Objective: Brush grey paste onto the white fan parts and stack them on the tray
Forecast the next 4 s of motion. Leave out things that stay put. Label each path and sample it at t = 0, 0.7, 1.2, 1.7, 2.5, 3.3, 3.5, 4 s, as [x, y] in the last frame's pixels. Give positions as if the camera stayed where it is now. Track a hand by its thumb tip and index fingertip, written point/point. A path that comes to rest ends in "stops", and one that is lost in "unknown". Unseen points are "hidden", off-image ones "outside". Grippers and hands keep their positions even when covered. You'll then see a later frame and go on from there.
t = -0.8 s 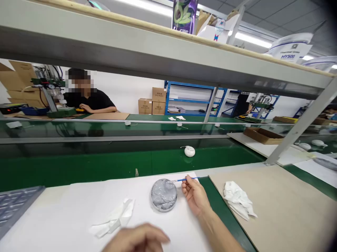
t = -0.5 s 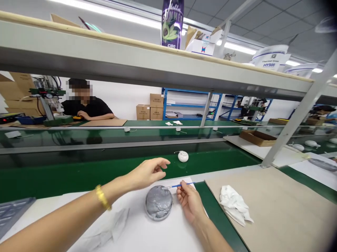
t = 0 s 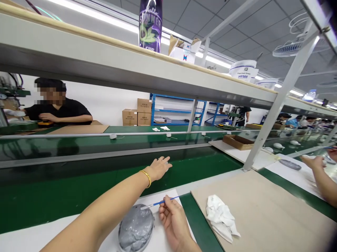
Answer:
thin blue brush: [162, 202] [163, 202] [163, 205] [165, 206] [145, 251] outside outside outside
white round fan part: [148, 166] [128, 162] outside outside outside outside outside outside
left hand: [167, 174]/[172, 167] [134, 167]/[131, 157] outside unknown
right hand: [168, 194]/[166, 201] [166, 196]/[166, 201] [165, 199]/[167, 202] [166, 201]/[168, 203] [149, 239]/[148, 245] [144, 249]/outside [144, 251]/outside outside

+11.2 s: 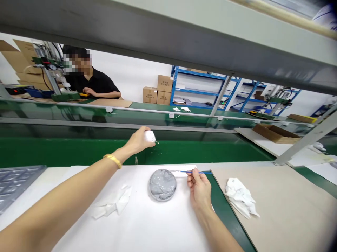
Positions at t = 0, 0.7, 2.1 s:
thin blue brush: [191, 172] [179, 183] [168, 198]
white round fan part: [150, 137] [133, 236] [132, 229]
left hand: [155, 144]/[152, 132] outside/[144, 214] outside/[141, 208]
right hand: [194, 168]/[194, 172] [183, 177]/[183, 181] [170, 194]/[170, 193]

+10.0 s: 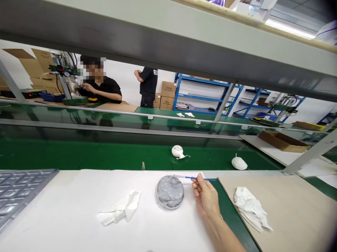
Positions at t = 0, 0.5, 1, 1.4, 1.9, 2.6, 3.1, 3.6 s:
thin blue brush: [196, 178] [196, 178] [195, 178] [196, 178] [194, 180] [196, 180] [181, 199] [181, 201]
white round fan part: [177, 151] [172, 151] [161, 148] [129, 167] [143, 226] [146, 229] [143, 222] [141, 221]
right hand: [198, 174]/[197, 179] [199, 173]/[197, 179] [197, 174]/[195, 178] [196, 174]/[195, 177] [196, 177]/[196, 179] [197, 177]/[198, 180] [187, 194]/[185, 196] [184, 197]/[182, 198]

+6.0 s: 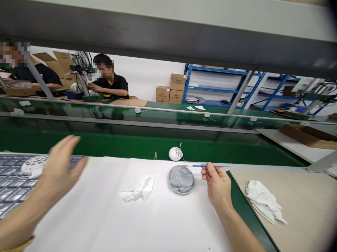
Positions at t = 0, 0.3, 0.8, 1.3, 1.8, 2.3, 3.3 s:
thin blue brush: [207, 167] [208, 170] [205, 171] [207, 168] [210, 170] [209, 170] [187, 191]
white round fan part: [175, 153] [172, 154] [164, 150] [152, 163] [159, 208] stops
left hand: [103, 155]/[100, 139] [168, 158]/[172, 146] [165, 158]/[167, 145] [159, 176]/[156, 155] [159, 226]/[163, 197] [160, 225]/[160, 194] [162, 228]/[161, 196]
right hand: [209, 163]/[209, 166] [208, 168]/[207, 169] [205, 170]/[203, 171] [208, 165]/[207, 168] [211, 164]/[211, 170] [212, 166]/[213, 172] [188, 183]/[190, 189]

